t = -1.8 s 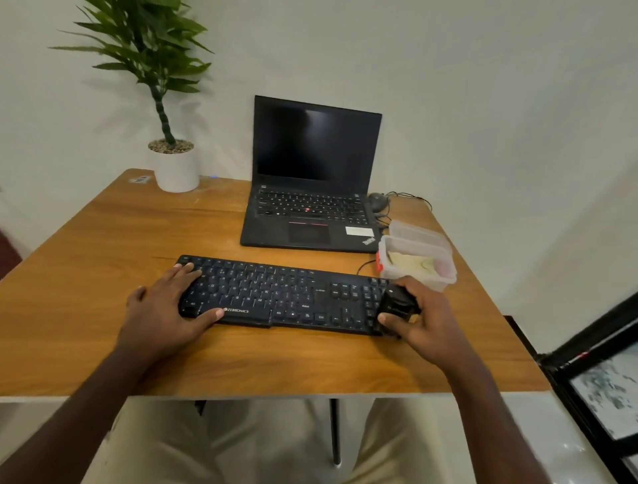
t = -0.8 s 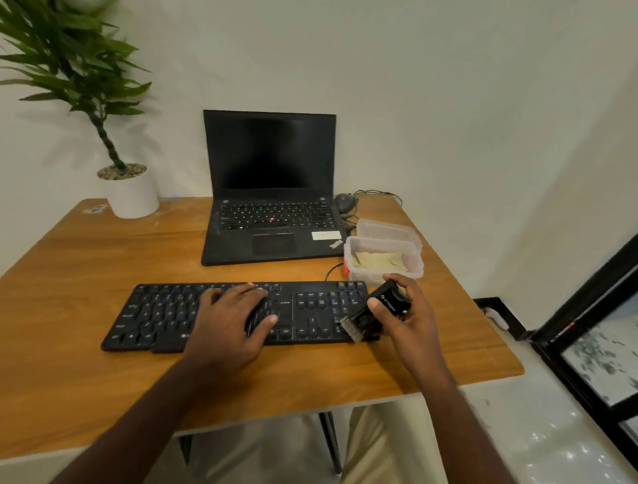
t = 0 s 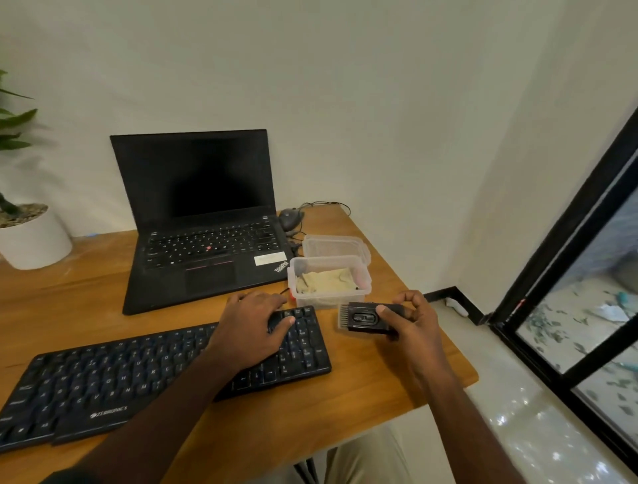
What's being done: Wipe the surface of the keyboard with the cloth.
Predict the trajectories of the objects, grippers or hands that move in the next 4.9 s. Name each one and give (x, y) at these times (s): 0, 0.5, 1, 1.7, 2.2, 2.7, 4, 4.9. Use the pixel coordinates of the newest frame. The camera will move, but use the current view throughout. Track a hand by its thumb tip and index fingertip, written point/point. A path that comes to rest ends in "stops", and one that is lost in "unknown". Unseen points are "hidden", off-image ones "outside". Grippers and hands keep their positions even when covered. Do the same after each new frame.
black cleaning brush: (371, 317) (375, 333) stops
beige cloth: (327, 281) (327, 281) (313, 282) (301, 262) (230, 304) (194, 298) (33, 348) (181, 322)
left hand: (294, 317)/(289, 296) (308, 306)/(298, 309) (278, 290)/(273, 286) (285, 272)/(285, 271) (217, 292)/(230, 281) (197, 290)/(218, 294) (45, 406)/(18, 376) (39, 404)/(13, 376)
right hand: (380, 307)/(391, 302) (386, 317)/(382, 320) (323, 284)/(316, 269) (300, 259)/(306, 254) (231, 308)/(229, 291) (191, 320)/(192, 309) (60, 358)/(48, 343) (192, 326)/(194, 331)

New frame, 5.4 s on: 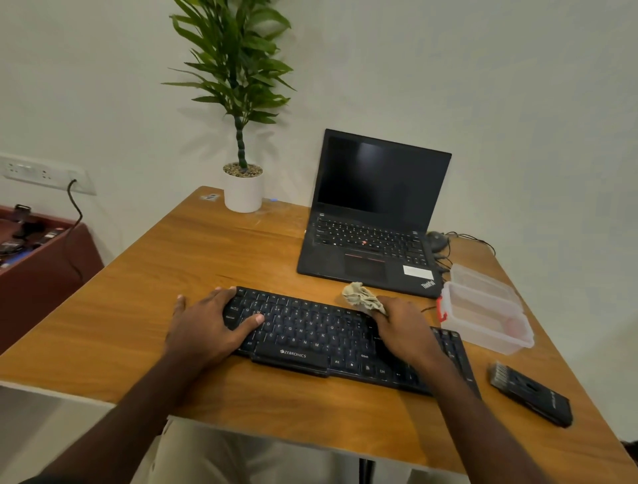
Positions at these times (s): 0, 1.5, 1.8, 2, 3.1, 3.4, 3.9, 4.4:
beige cloth: (364, 298) (443, 315) (338, 280) (249, 272) (404, 325) (416, 316) (440, 328) (398, 301)
left hand: (260, 314)/(233, 287) (259, 319)/(234, 292) (258, 320)/(235, 291) (258, 319)/(233, 296) (257, 316)/(232, 290) (259, 317)/(233, 290) (260, 317)/(233, 292) (259, 335)/(241, 283)
right hand: (370, 306)/(366, 311) (454, 334)/(449, 315) (347, 272)/(339, 269) (260, 289)/(245, 264) (419, 344)/(397, 309) (433, 336)/(417, 310) (451, 348)/(449, 321) (411, 304)/(414, 289)

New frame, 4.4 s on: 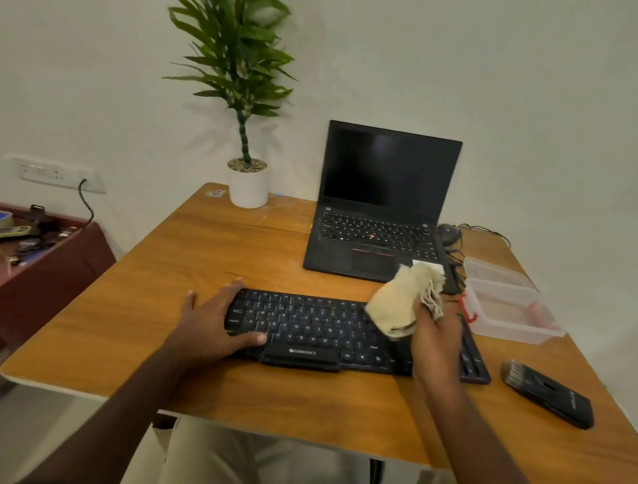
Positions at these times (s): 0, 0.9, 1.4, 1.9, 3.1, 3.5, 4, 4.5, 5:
beige cloth: (406, 297) (238, 313) (261, 279) (300, 310) (385, 322) (381, 317) (390, 307) (399, 319) (425, 343)
left hand: (263, 333)/(245, 280) (246, 359)/(249, 288) (251, 356)/(245, 283) (255, 354)/(244, 279) (255, 354)/(246, 283) (254, 354)/(248, 283) (367, 378)/(348, 286) (368, 370)/(344, 290) (366, 372)/(345, 291)
right hand: (419, 300)/(423, 285) (239, 334)/(219, 313) (272, 291)/(256, 266) (323, 321)/(285, 298) (407, 336)/(366, 318) (396, 339)/(362, 319) (414, 320)/(386, 290) (410, 338)/(389, 308) (454, 361)/(408, 342)

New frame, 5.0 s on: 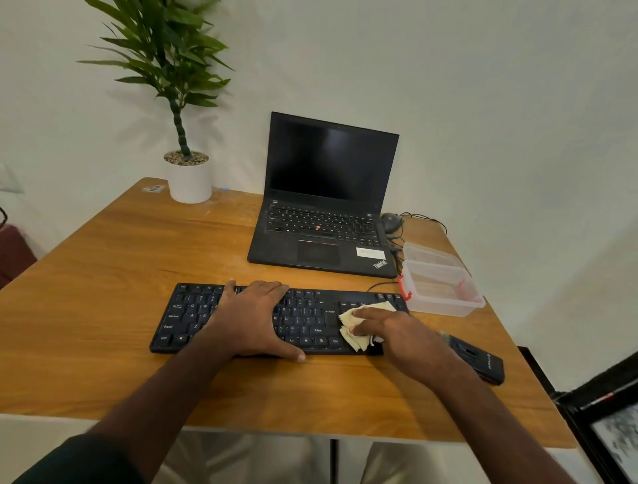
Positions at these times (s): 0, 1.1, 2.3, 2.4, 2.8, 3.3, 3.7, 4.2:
beige cloth: (363, 323) (364, 299) (372, 317) (380, 314) (374, 292) (274, 296) (179, 302) (194, 336)
left hand: (306, 356)/(288, 281) (290, 354)/(276, 278) (289, 354)/(275, 278) (289, 355)/(276, 279) (300, 355)/(280, 278) (166, 358)/(169, 279) (163, 366)/(177, 282) (167, 353)/(165, 276)
right hand: (388, 337)/(348, 324) (380, 317)/(356, 290) (374, 333)/(360, 295) (394, 332)/(378, 298) (385, 304)/(379, 273) (273, 291)/(264, 278) (171, 324)/(152, 288) (202, 349)/(165, 324)

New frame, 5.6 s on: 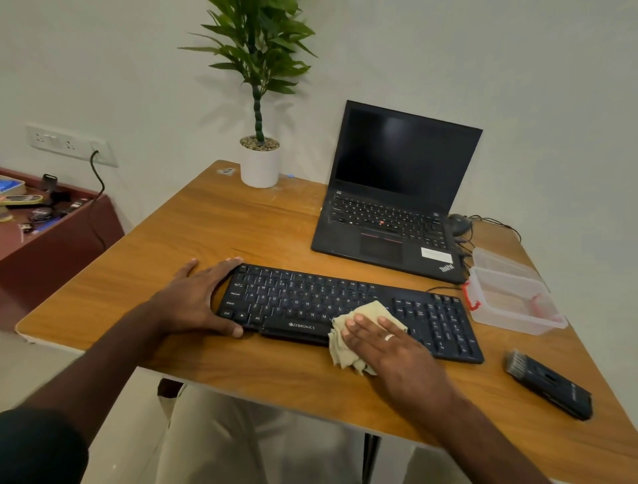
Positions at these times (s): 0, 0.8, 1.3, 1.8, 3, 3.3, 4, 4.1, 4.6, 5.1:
beige cloth: (362, 336) (404, 343) (410, 332) (450, 306) (422, 334) (408, 347) (424, 348) (427, 351) (457, 324) (459, 358)
left hand: (243, 330)/(241, 254) (242, 329)/(242, 254) (243, 329)/(240, 254) (245, 330)/(240, 253) (383, 347)/(363, 276) (383, 344)/(366, 276) (383, 350)/(366, 276) stops
right hand: (371, 395)/(348, 347) (404, 364)/(382, 346) (408, 354)/(394, 318) (459, 312)/(461, 290) (429, 357)/(419, 313) (417, 360)/(399, 330) (429, 373)/(408, 330) (439, 379)/(416, 335) (478, 346)/(471, 310) (481, 364)/(480, 339)

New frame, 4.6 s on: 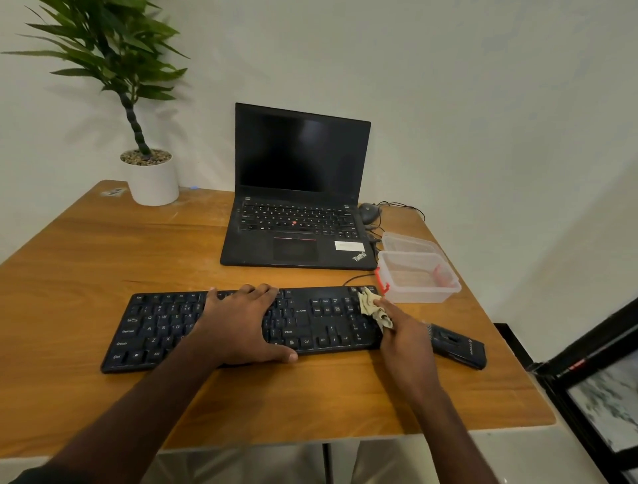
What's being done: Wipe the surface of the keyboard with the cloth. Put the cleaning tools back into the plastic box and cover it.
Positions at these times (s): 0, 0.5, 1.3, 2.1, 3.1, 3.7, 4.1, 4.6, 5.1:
beige cloth: (375, 308) (376, 342) (435, 377) (424, 377) (424, 377) (424, 377) (424, 377) (428, 375) (430, 372)
black external keyboard: (256, 325) (256, 325) (272, 327) (264, 315) (290, 293) (295, 293) (290, 295) (284, 298) (284, 298)
left hand: (300, 353)/(277, 281) (299, 356)/(277, 282) (295, 330)/(264, 278) (153, 279)/(141, 319) (195, 263)/(186, 287) (212, 273)/(186, 288) (318, 286)/(303, 286) (391, 330)/(375, 324) (390, 319)/(380, 314)
right hand: (388, 326)/(379, 294) (387, 345)/(380, 322) (429, 380)/(437, 359) (362, 349)/(376, 304) (380, 326)/(396, 290) (378, 324)/(396, 290) (415, 320)/(420, 306) (445, 377)/(470, 378) (457, 362)/(463, 361)

